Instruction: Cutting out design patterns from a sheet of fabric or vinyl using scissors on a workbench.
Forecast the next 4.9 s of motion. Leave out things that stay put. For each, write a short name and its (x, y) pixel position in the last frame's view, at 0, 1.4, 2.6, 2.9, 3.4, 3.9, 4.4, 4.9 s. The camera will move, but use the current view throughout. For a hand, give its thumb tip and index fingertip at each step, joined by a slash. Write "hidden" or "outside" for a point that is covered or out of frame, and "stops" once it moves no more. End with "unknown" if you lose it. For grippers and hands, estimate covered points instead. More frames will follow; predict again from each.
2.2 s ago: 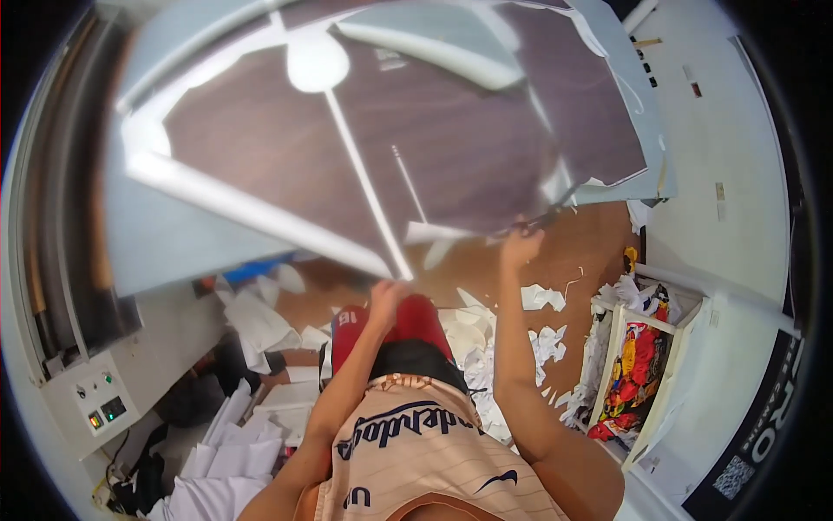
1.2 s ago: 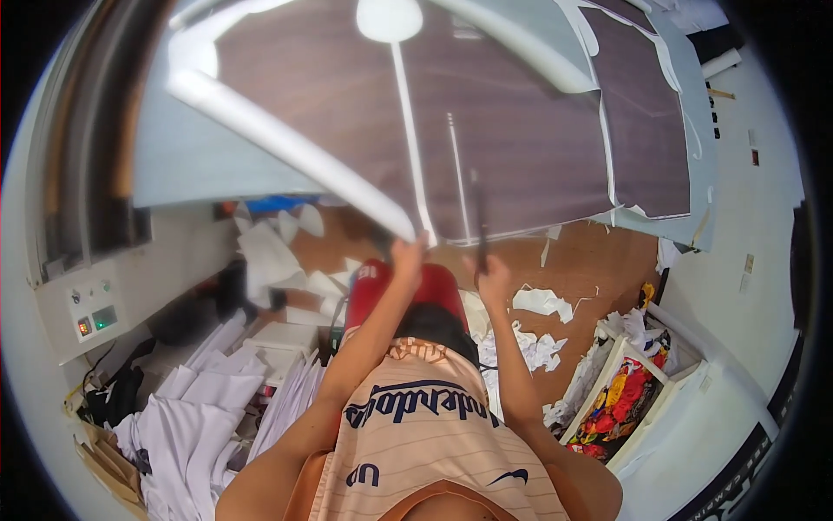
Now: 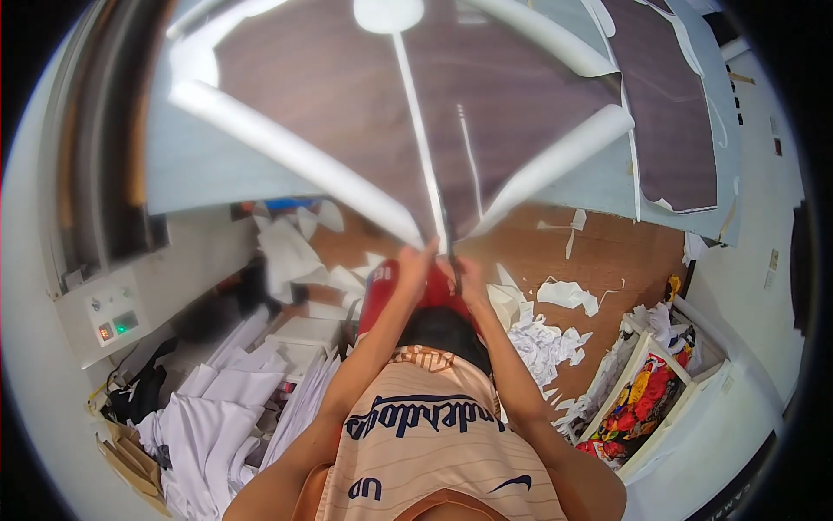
large black scissors: (450, 247) (440, 214) (421, 114) (417, 90) (408, 40) outside outside (427, 16)
large sheet printed with brown patterns: (319, 98) (316, 98) (314, 93) (315, 89) (317, 72) (314, 69) stops
left hand: (435, 240)/(433, 240) (428, 243)/(429, 245) (428, 240)/(426, 243) (433, 241)/(432, 245) (431, 239)/(430, 245) (434, 238)/(433, 240) (427, 233)/(426, 243) (386, 237)/(368, 241)
right hand: (440, 261)/(444, 270) (429, 228)/(437, 242) (405, 122)/(422, 145) (401, 102)/(417, 123) (397, 57)/(409, 75) outside/(396, 24) outside/(384, 2) (425, 26)/(429, 42)

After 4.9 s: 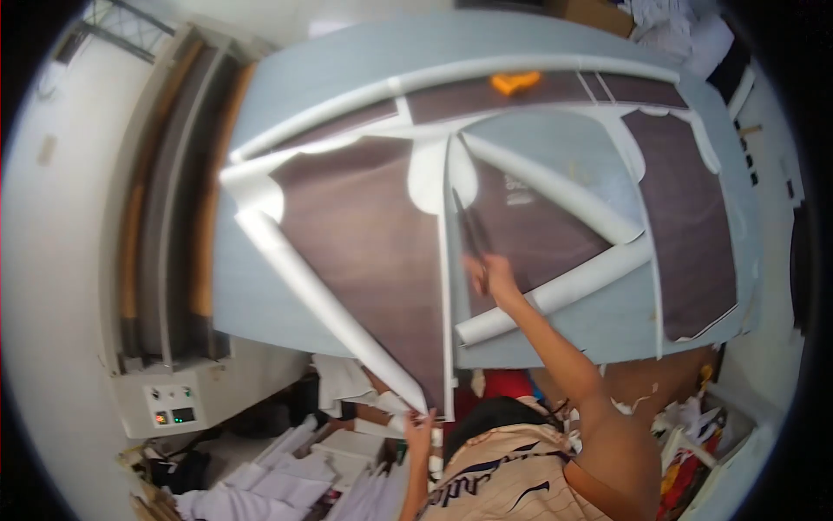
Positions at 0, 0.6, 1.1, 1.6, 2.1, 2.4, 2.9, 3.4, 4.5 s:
large black scissors: (470, 237) (529, 137) (506, 123) (559, 146) (602, 227) (587, 277) (641, 309) (676, 343) (622, 305)
brown jersey pattern panel with logo: (534, 234) (514, 233) (518, 254) (524, 263) (526, 249) (533, 252) (539, 244) (592, 247) (578, 234)
large sheet printed with brown patterns: (364, 241) (384, 229) stops
curved white paper offcut: hidden hidden hidden hidden hidden hidden hidden (509, 266) (551, 305)
left hand: (431, 411)/(417, 411) (534, 298)/(528, 269) (542, 317)/(547, 302) (549, 323)/(552, 309) (584, 318)/(585, 292) (566, 347)/(564, 323) (553, 353)/(542, 334) (650, 352)/(646, 332) (535, 287)/(515, 266)
right hand: (469, 251)/(471, 264) (529, 142)/(546, 147) (508, 128)/(525, 130) (564, 161)/(579, 161) (598, 250)/(605, 253) (585, 299)/(592, 299) (621, 340)/(627, 332) (652, 367)/(659, 358) (620, 331)/(628, 325)

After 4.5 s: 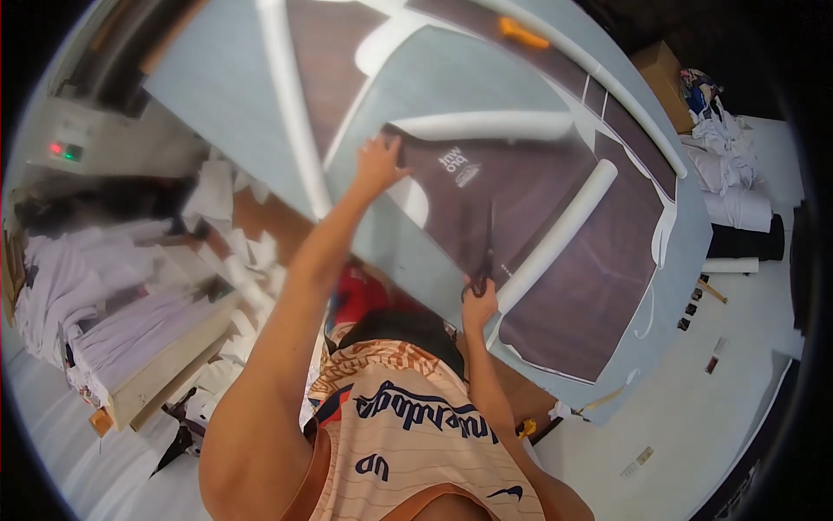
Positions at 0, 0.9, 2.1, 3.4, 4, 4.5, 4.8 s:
large black scissors: (487, 258) (418, 269) (429, 261) (442, 221) (433, 213) (429, 197) (420, 189)
brown jersey pattern panel with logo: (495, 195) (489, 198) (486, 205) (483, 195) (473, 178) (463, 172) (457, 166)
curved white paper offcut: (411, 199) (429, 188) (403, 185) (405, 196) (393, 191) (383, 191) (375, 185)
left hand: (407, 171)/(400, 137) (418, 204)/(421, 151) (416, 210)/(409, 207) (401, 203)/(393, 187) (395, 195)/(370, 157) (397, 197)/(365, 157) (395, 192)/(355, 153)
right hand: (468, 280)/(482, 284) (402, 284)/(405, 294) (415, 283)/(425, 292) (441, 240)/(453, 244) (440, 238)/(455, 242) (439, 218)/(458, 217) (428, 209)/(447, 207)

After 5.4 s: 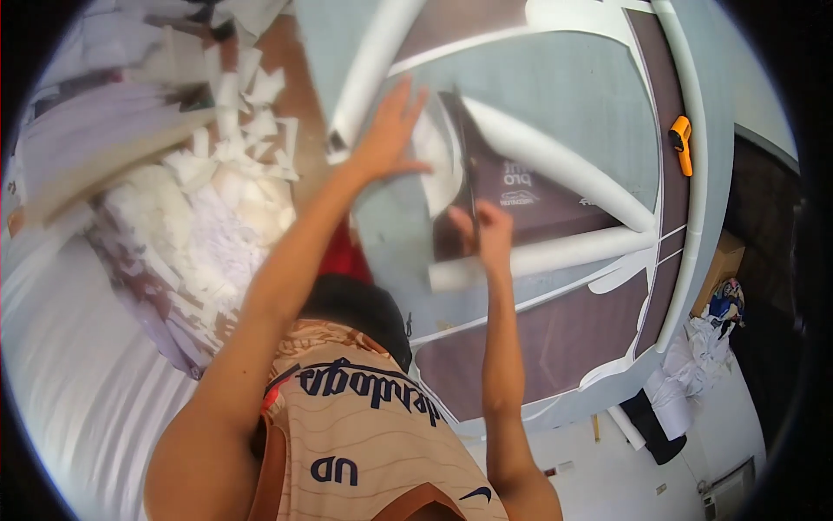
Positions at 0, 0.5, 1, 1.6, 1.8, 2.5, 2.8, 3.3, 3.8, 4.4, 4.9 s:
large black scissors: (471, 189) (489, 329) (405, 296) (383, 222) (381, 223) (379, 231) (382, 234) (361, 327) (367, 363) (408, 420) (482, 452)
brown jersey pattern panel with logo: (540, 208) (543, 238) (526, 256) (511, 244) (509, 246) (505, 246) (503, 243) (523, 272) (546, 285) (575, 383) outside
curved white paper offcut: (436, 159) (373, 203) stops
left hand: (431, 174)/(427, 92) (468, 133)/(475, 123) (447, 181)/(442, 185) (424, 168)/(419, 169) (424, 172)/(417, 174) (420, 174)/(413, 175) (415, 170)/(408, 169) (428, 217)/(460, 179) (454, 295)/(482, 298) (616, 418)/(630, 388) unknown
right hand: (452, 214)/(465, 228) (460, 345)/(457, 358) (383, 319)/(374, 331) (357, 236)/(349, 246) (352, 236)/(349, 244) (348, 241)/(352, 250) (349, 245)/(356, 261) (331, 331)/(329, 347) (336, 380)/(347, 380) (387, 419)/(383, 420) (460, 443)/(465, 442)

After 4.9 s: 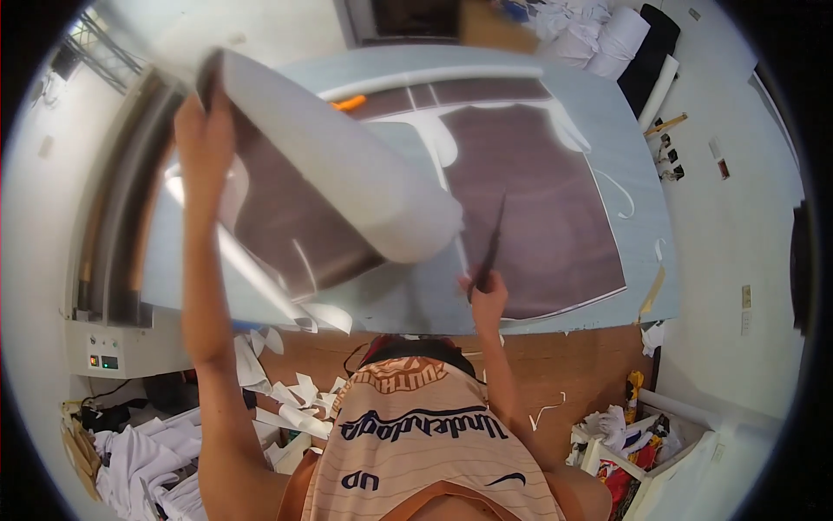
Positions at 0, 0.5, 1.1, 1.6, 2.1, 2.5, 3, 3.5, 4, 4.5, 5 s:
large black scissors: (491, 254) (491, 222) (687, 254) (700, 503) outside hidden hidden outside outside outside outside
brown jersey pattern panel with logo: (312, 195) (328, 163) (499, 198) (666, 427) (655, 504) (678, 511) hidden (675, 505) (660, 509) (653, 504) (653, 488)
left hand: (223, 89)/(228, 83) (206, 22)/(218, 18) outside (673, 165)/(696, 159) (746, 395)/(744, 400) (746, 447)/(745, 452) unknown
right hand: (467, 277)/(474, 271) (459, 235)/(466, 235) (658, 238)/(659, 254) (702, 483)/(697, 488) outside unknown

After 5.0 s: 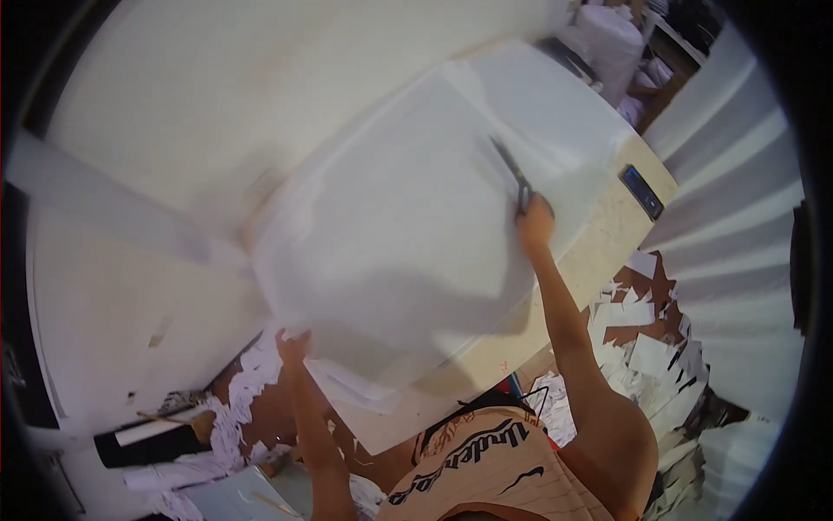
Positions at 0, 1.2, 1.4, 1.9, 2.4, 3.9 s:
large black scissors: (517, 180) (488, 172) (492, 188) (500, 180) (365, 383) outside
brown jersey pattern panel with logo: (410, 228) (433, 216) (433, 216) (433, 216) (433, 216) hidden
left hand: (307, 327)/(288, 326) (422, 161)/(404, 143) (465, 146)/(452, 125) (448, 319)/(445, 296) outside outside
right hand: (521, 205)/(536, 201) (489, 200)/(503, 186) (490, 210)/(504, 193) (486, 195)/(498, 193) (380, 397)/(391, 402) outside

